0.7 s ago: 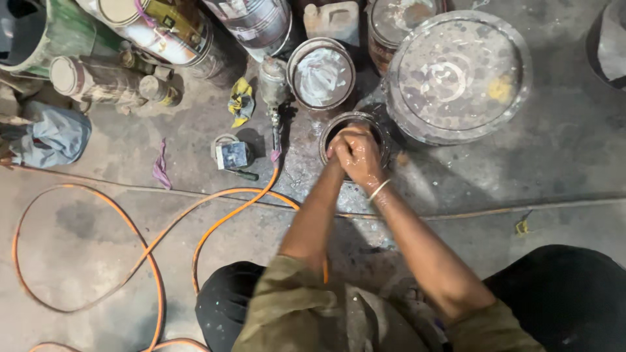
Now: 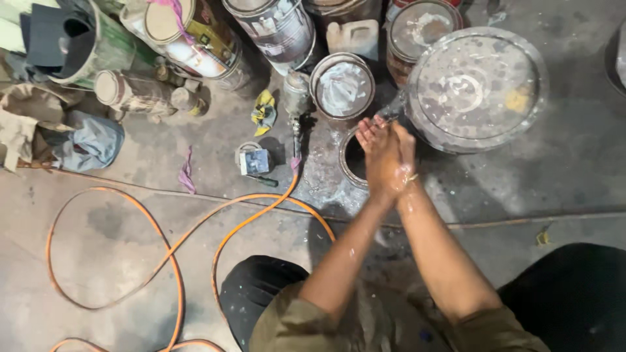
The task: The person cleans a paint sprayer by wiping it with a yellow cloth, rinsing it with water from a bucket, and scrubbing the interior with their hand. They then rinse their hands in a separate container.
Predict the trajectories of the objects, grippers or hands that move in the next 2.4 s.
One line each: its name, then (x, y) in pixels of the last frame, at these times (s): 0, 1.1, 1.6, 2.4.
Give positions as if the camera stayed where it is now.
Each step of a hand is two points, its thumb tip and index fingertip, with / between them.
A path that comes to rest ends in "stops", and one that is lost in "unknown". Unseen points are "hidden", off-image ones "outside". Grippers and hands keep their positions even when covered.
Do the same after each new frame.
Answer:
round paint-stained can lid: (342, 86) (342, 86) (342, 86) (378, 190)
left hand: (402, 136)/(381, 118) (368, 150)/(371, 145) (322, 147)/(347, 140) (345, 201)/(356, 190)
right hand: (400, 123)/(377, 116) (371, 118)/(364, 119) (372, 106)/(375, 110) (399, 199)/(399, 198)

